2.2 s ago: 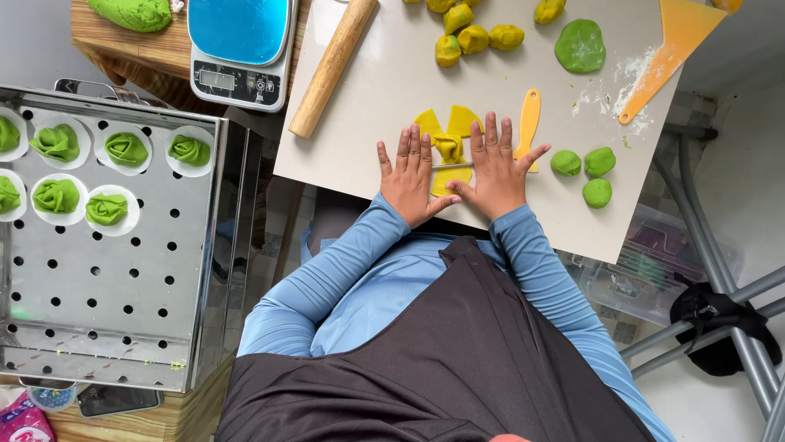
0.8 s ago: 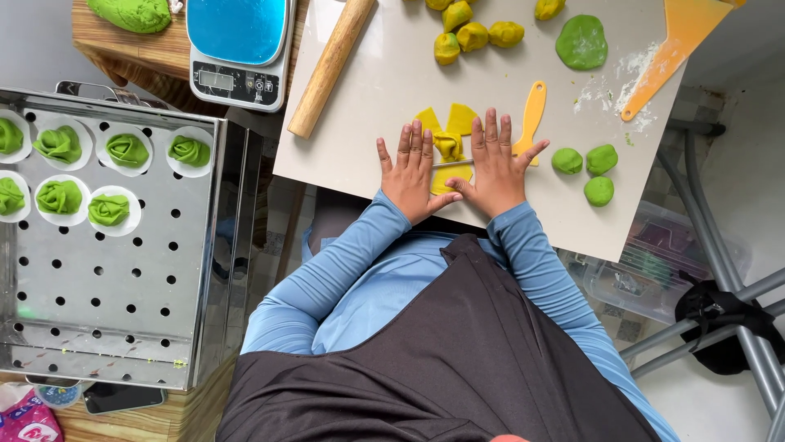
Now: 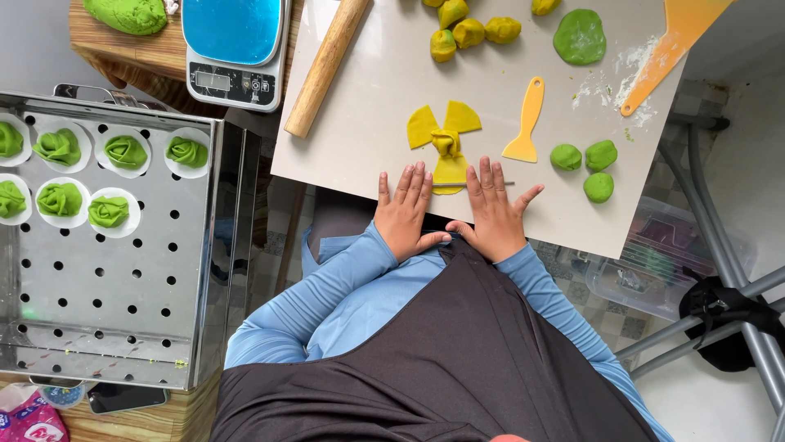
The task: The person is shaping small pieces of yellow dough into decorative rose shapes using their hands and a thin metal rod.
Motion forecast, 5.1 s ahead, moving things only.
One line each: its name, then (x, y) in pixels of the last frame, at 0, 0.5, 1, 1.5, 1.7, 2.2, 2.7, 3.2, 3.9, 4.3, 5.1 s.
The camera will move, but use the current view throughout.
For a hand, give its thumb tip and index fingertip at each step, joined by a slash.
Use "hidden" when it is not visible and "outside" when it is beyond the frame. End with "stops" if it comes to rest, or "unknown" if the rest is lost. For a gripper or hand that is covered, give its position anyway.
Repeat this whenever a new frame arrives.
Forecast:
thin metal rod: (457, 184) (458, 187) (456, 191) (456, 191) (458, 178) (459, 177) (455, 162) (463, 168) (514, 101) (506, 81) (506, 80)
left hand: (453, 241)/(430, 175) (452, 245)/(432, 178) (448, 249)/(430, 184) (449, 245)/(431, 183) (456, 228)/(430, 162) (457, 233)/(430, 163) (456, 231)/(429, 166) (440, 199)/(438, 171) (429, 177)/(433, 176) (427, 153)/(431, 149) (449, 198)/(440, 178)
right hand: (443, 226)/(469, 167) (445, 231)/(469, 174) (450, 238)/(470, 184) (451, 237)/(469, 186) (447, 213)/(471, 160) (445, 223)/(469, 167) (451, 190)/(471, 142) (470, 168)/(480, 165) (518, 115)/(532, 108) (497, 89)/(519, 99) (483, 94)/(490, 97)

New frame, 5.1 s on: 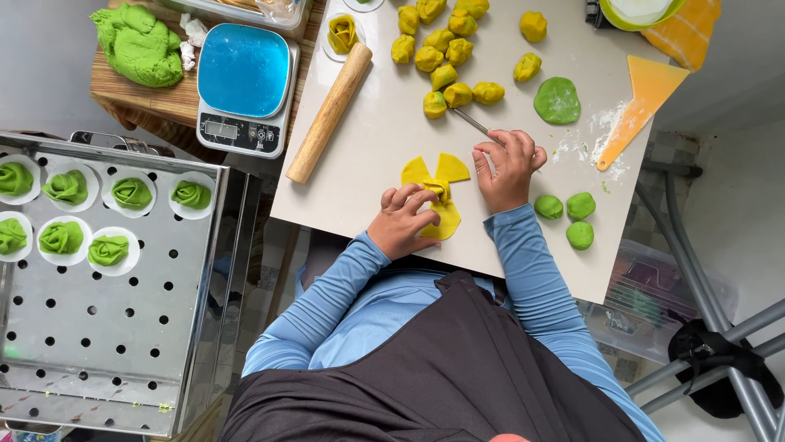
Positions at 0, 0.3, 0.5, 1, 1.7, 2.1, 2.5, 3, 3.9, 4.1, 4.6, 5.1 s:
left hand: (442, 242)/(434, 223) (444, 235)/(435, 232) (443, 236)/(434, 237) (444, 230)/(435, 230) (436, 219)/(430, 222) (434, 221)/(431, 217) (428, 216)/(429, 211) (423, 202)/(423, 195) (427, 184)/(430, 178) (428, 185)/(432, 179) (427, 193)/(427, 185) (422, 195)/(425, 187)
right hand: (473, 149)/(479, 151) (474, 148)/(479, 151) (476, 151)/(480, 152) (443, 235)/(450, 219) (444, 225)/(450, 214) (449, 214)/(453, 211) (454, 209)/(457, 207) (452, 209)/(453, 206) (453, 203)/(452, 200) (454, 202)/(452, 201) (452, 198)/(454, 201) (450, 190)/(456, 191)

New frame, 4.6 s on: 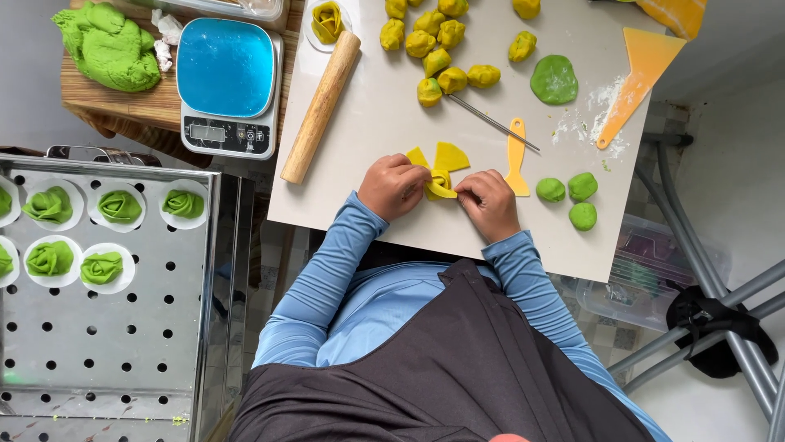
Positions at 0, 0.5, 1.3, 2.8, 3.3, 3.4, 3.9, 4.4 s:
left hand: (428, 185)/(429, 177) (423, 187)/(426, 179) (417, 188)/(430, 168) (418, 180)/(432, 158) (410, 165)/(411, 142) (411, 165)/(412, 143) (373, 158)/(372, 138) (379, 160)/(385, 152)
right hand: (455, 188)/(457, 191) (452, 180)/(459, 181) (450, 183)/(461, 175) (472, 154)/(473, 148) (455, 155)/(456, 138) (452, 153)/(453, 140) (499, 140)/(509, 128) (495, 133)/(503, 136)

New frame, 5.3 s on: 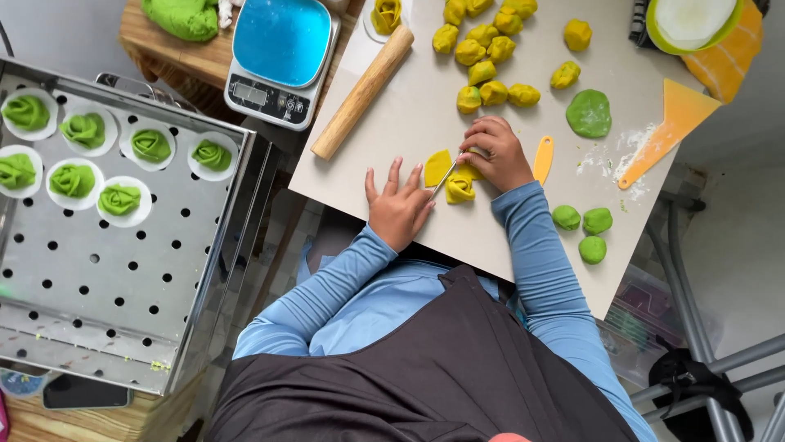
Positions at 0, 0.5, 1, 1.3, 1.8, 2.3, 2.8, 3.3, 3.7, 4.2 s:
left hand: (434, 201)/(430, 193) (429, 193)/(414, 187) (426, 189)/(416, 189) (429, 188)/(416, 186) (426, 186)/(410, 187) (422, 175)/(405, 182) (421, 177)/(420, 174) (440, 210)/(437, 181) (448, 220)/(446, 192) (455, 225)/(433, 177)
right hand: (456, 156)/(462, 147) (457, 152)/(467, 146) (450, 146)/(466, 141) (452, 150)/(465, 147) (447, 156)/(462, 151) (443, 147)/(461, 147) (448, 155)/(468, 141) (450, 163)/(464, 125) (455, 164)/(463, 155) (453, 151)/(465, 150)

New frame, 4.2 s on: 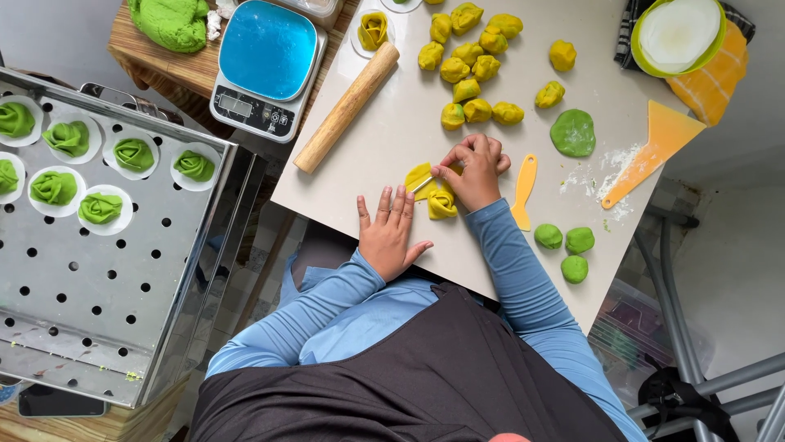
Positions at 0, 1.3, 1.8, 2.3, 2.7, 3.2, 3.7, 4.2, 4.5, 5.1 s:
thin metal rod: (433, 178) (425, 172) (422, 164) (430, 179) (433, 183) (426, 169) (429, 169) (433, 184) (431, 179) (424, 164)
left hand: (433, 243)/(412, 194) (434, 234)/(399, 177) (433, 212)/(388, 156) (442, 245)/(405, 182) (446, 252)/(411, 192) (436, 210)/(395, 155) (436, 209)/(394, 153) (447, 247)/(411, 184) (445, 235)/(407, 174) (436, 195)/(388, 139)
right hand: (433, 169)/(445, 168) (445, 182)/(429, 156) (435, 175)/(422, 147) (449, 188)/(436, 170) (449, 193)/(441, 179) (431, 187)/(427, 150) (435, 192)/(430, 155) (451, 198)/(442, 181) (439, 202)/(434, 170) (428, 191)/(424, 143)

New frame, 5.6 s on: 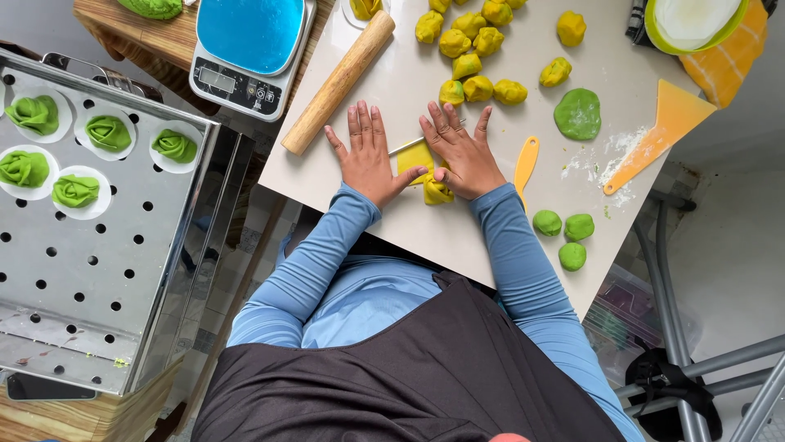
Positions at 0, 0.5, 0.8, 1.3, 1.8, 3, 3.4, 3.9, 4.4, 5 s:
thin metal rod: (417, 141) (418, 143) (419, 150) (428, 163) (426, 157) (427, 164) (422, 169) (413, 169) (411, 175) (412, 162)
left hand: (430, 166)/(376, 108) (427, 168)/(378, 112) (426, 179)/(386, 130) (450, 225)/(414, 168) (441, 234)/(425, 175) (411, 210)/(421, 197) (412, 214)/(401, 216) (398, 207)/(386, 210) (398, 207)/(384, 209) (399, 195)/(380, 201)
right hand: (430, 183)/(418, 119) (429, 187)/(419, 127) (431, 191)/(422, 140) (449, 191)/(435, 158) (447, 191)/(425, 151) (433, 162)/(433, 153) (429, 163)/(435, 156) (416, 159)/(423, 152) (416, 166)/(427, 158) (404, 160)/(416, 149)

